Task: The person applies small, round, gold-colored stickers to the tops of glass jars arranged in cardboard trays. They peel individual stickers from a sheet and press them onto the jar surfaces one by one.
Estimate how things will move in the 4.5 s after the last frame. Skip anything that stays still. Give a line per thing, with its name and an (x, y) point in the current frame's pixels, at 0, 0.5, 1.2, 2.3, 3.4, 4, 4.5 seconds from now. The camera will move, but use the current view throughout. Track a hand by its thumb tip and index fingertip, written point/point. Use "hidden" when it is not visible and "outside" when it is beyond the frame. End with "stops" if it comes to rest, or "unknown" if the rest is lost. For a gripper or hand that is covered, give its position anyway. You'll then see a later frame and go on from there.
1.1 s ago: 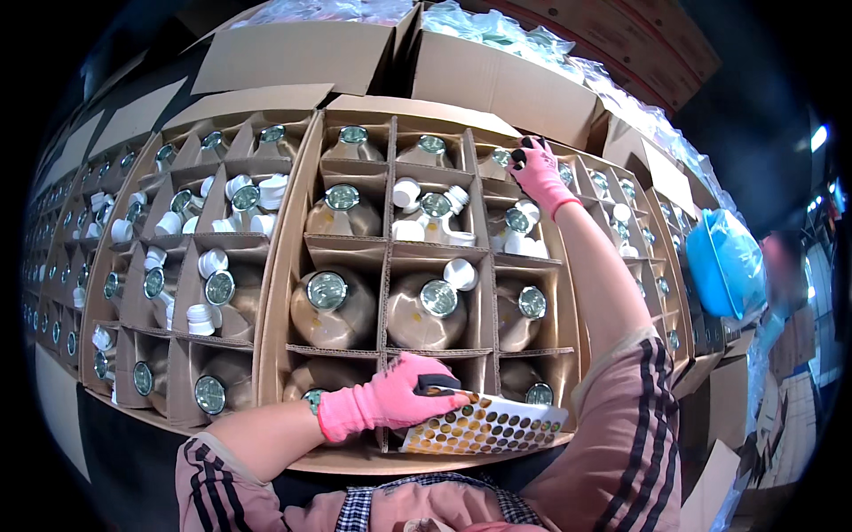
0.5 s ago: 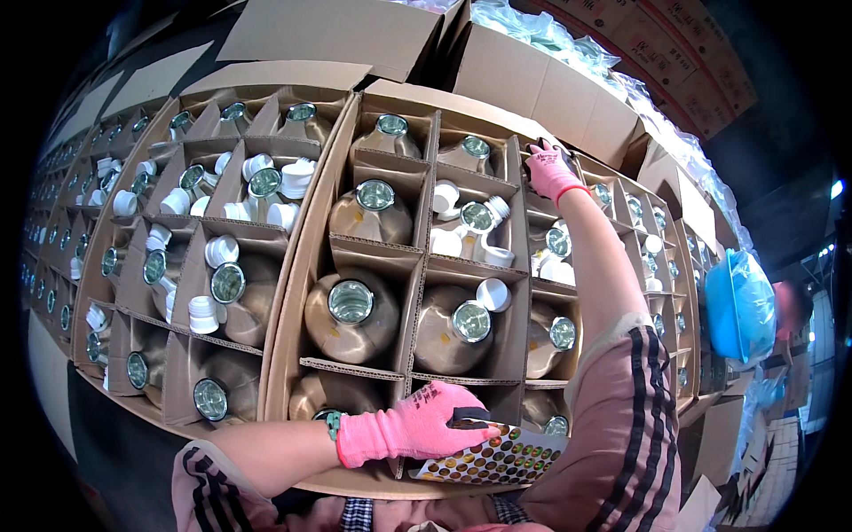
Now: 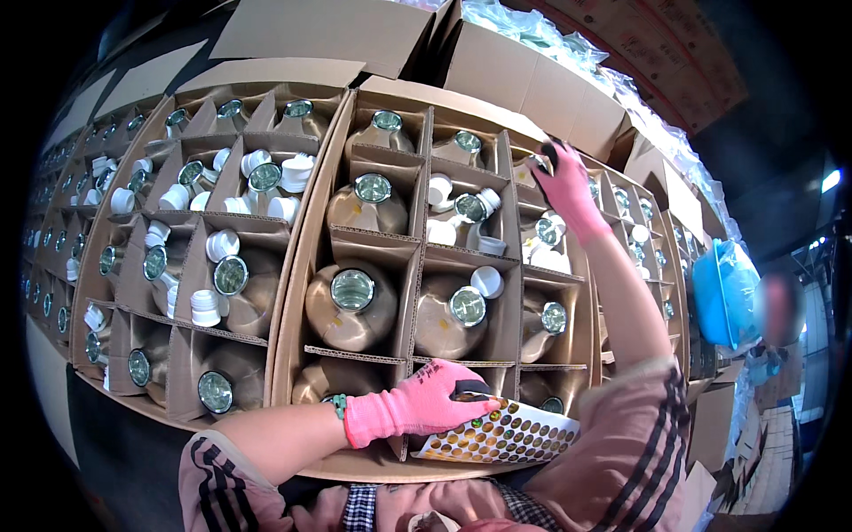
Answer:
sheet of round gold stickers: (498, 432) (504, 414) (490, 421) (487, 418) (500, 418) (495, 420) (488, 421)
left hand: (497, 406)/(477, 405) (484, 395)/(483, 377) (489, 402)/(494, 377) (478, 392)/(486, 381) (483, 389)/(489, 380) (501, 395)/(498, 386) (500, 387)/(495, 375)
right hand: (535, 167)/(545, 156) (544, 410)/(556, 400) (528, 402)/(542, 394) (523, 399)/(538, 387) (556, 223)/(563, 213) (465, 159)/(461, 146) (470, 136)/(469, 121)

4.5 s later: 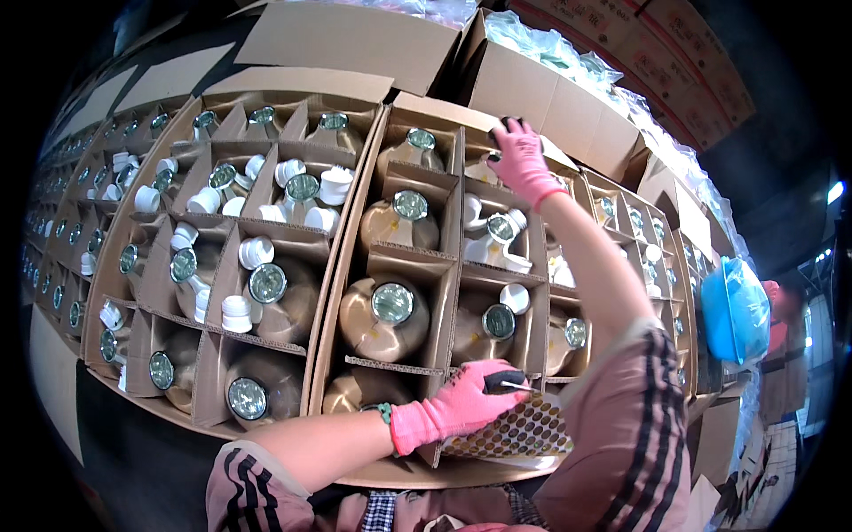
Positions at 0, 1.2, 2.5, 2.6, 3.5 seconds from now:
sheet of round gold stickers: (513, 428) (509, 420) (495, 442) (497, 440) (511, 426)
left hand: (524, 396)/(519, 385) (514, 379)/(515, 372) (517, 404)/(524, 388) (518, 404)/(527, 389) (520, 391)/(514, 385)
right hand: (492, 159)/(490, 144) (548, 393)/(550, 380) (413, 160)/(406, 147) (415, 159)/(408, 146) (346, 515)/(317, 500)

